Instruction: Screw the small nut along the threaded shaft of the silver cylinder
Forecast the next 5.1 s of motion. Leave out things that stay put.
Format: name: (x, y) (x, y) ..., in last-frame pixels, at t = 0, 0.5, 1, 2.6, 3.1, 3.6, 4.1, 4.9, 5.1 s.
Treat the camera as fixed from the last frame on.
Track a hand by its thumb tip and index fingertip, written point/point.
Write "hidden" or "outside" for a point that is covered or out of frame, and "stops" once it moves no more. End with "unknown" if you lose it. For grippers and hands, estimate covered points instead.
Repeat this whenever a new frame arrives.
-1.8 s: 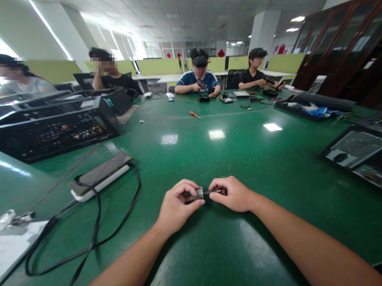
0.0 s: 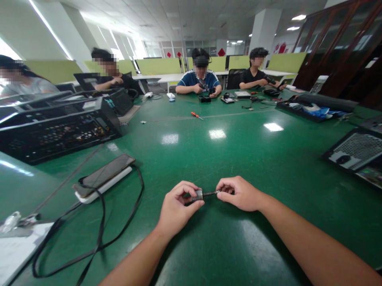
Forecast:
silver cylinder with threaded shaft: (199, 195) (198, 194) (198, 194) hidden hidden hidden (184, 255) (210, 206) (210, 206)
small black coil spring: (220, 191) (222, 190) (223, 190) hidden hidden hidden (198, 247) (222, 204) (222, 204)

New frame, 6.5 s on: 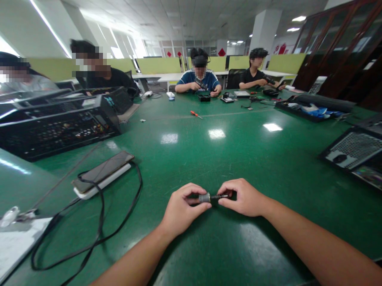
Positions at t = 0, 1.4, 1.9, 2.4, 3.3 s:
small black coil spring: (218, 198) (222, 194) (223, 192) stops
right hand: (220, 203)/(218, 200) (221, 199)/(220, 198) (222, 198)/(220, 196) (222, 198)/(220, 196) (224, 196)/(222, 194)

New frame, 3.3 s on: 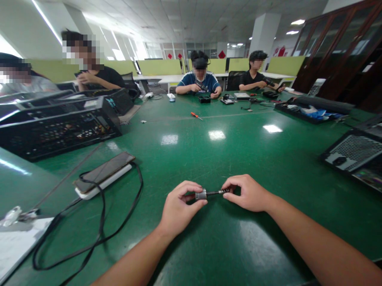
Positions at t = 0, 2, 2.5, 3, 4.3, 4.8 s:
silver cylinder with threaded shaft: (201, 195) hidden hidden hidden (204, 202) (204, 201)
small black coil spring: (226, 191) hidden hidden hidden (216, 199) (216, 199)

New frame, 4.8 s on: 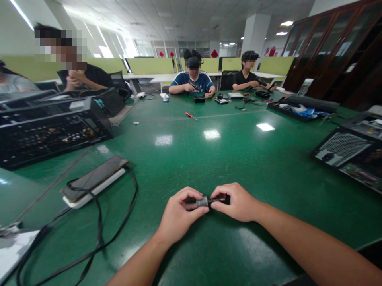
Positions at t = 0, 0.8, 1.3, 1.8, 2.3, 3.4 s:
silver cylinder with threaded shaft: (202, 203) (202, 202) (201, 201) (200, 201) (199, 200) (195, 197)
small black coil spring: (214, 200) (215, 199) (215, 199) (215, 198) (216, 197) (220, 192)
left hand: (208, 208)/(201, 202) (207, 207)/(200, 202) (207, 208)/(200, 202) (206, 207)/(200, 201) (205, 206)/(199, 200) (200, 204)/(194, 198)
right hand: (212, 206)/(211, 204) (213, 205)/(213, 203) (214, 205)/(214, 202) (215, 203)/(215, 201) (216, 202)/(215, 199) (217, 198)/(217, 195)

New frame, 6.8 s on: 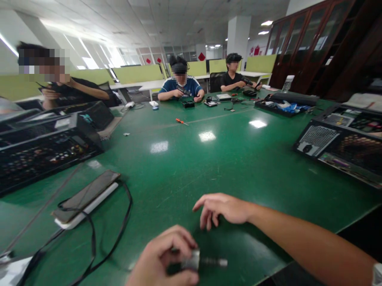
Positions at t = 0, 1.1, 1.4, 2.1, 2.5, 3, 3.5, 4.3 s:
silver cylinder with threaded shaft: (190, 260) (196, 209) (197, 209) (197, 209) (196, 208) stops
small black coil spring: (208, 261) (206, 207) (207, 206) (209, 205) (209, 204) (209, 204) (210, 202) (211, 201)
left hand: (199, 278)/(186, 267) (202, 216)/(195, 211) (202, 216)/(195, 211) (202, 214)/(195, 211) stops
right hand: (200, 205)/(194, 215) (211, 214)/(204, 202) (209, 216)/(204, 205) (207, 211)/(206, 210) (207, 211)/(207, 209) (208, 210)/(208, 208) (209, 209)/(208, 207) (210, 206)/(209, 205)

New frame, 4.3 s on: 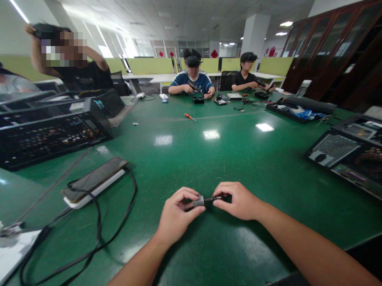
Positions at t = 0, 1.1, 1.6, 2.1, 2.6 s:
small black coil spring: (216, 198) (218, 195) (221, 194) stops

